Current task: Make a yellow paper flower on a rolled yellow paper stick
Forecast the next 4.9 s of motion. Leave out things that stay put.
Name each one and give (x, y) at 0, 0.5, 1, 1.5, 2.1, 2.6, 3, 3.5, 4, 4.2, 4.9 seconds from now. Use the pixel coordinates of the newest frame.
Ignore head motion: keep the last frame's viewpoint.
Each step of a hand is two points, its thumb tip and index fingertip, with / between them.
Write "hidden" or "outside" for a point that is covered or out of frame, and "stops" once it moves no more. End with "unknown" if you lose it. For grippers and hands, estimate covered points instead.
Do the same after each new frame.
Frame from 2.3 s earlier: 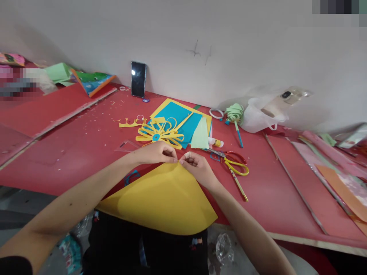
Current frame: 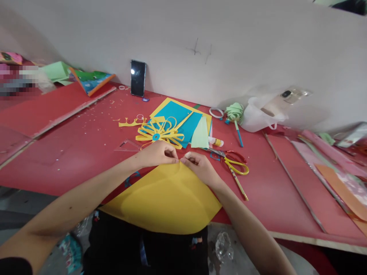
yellow paper sheet: (167, 199) (163, 202) (165, 200) (163, 202) (162, 202) (162, 199) (161, 201) (161, 202) stops

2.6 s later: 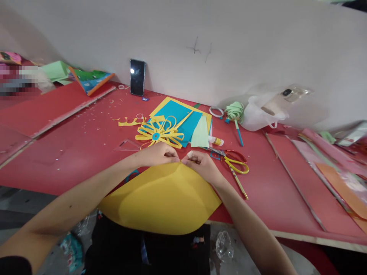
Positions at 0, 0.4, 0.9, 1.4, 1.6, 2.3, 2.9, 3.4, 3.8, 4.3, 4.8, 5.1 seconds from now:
yellow paper sheet: (162, 199) (161, 200) (161, 201) (161, 202) (161, 203) (160, 203) (159, 203) stops
right hand: (181, 160)/(183, 164) (182, 160)/(186, 166) (182, 162)/(184, 165) (182, 163)/(185, 167) (182, 163)/(185, 167) (182, 164)/(185, 167) (183, 163)/(184, 167) (182, 165)/(183, 168) (183, 166)/(185, 168) stops

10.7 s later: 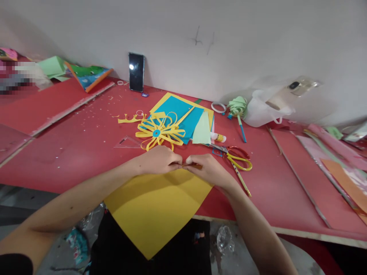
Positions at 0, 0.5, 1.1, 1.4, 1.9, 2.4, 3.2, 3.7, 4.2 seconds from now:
yellow paper sheet: (157, 203) (158, 203) (157, 202) (157, 200) (157, 195) (158, 193) (157, 193) (156, 192) (154, 189)
left hand: (179, 165)/(177, 168) (182, 167)/(179, 167) (181, 166)/(178, 166) (181, 165)/(178, 165) (180, 160)/(178, 162) stops
right hand: (186, 168)/(186, 169) (186, 166)/(186, 168) (185, 166)/(183, 166) (185, 164)/(185, 167) (187, 161)/(186, 162) (188, 159)/(188, 162) (186, 160)/(186, 162) stops

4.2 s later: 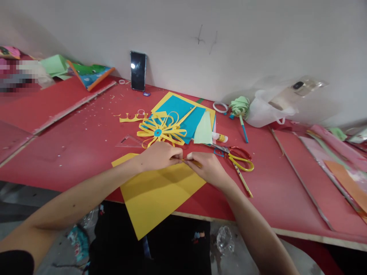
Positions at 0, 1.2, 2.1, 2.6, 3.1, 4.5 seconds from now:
yellow paper sheet: (155, 189) (155, 185) (154, 182) (153, 182) (153, 180) (154, 179)

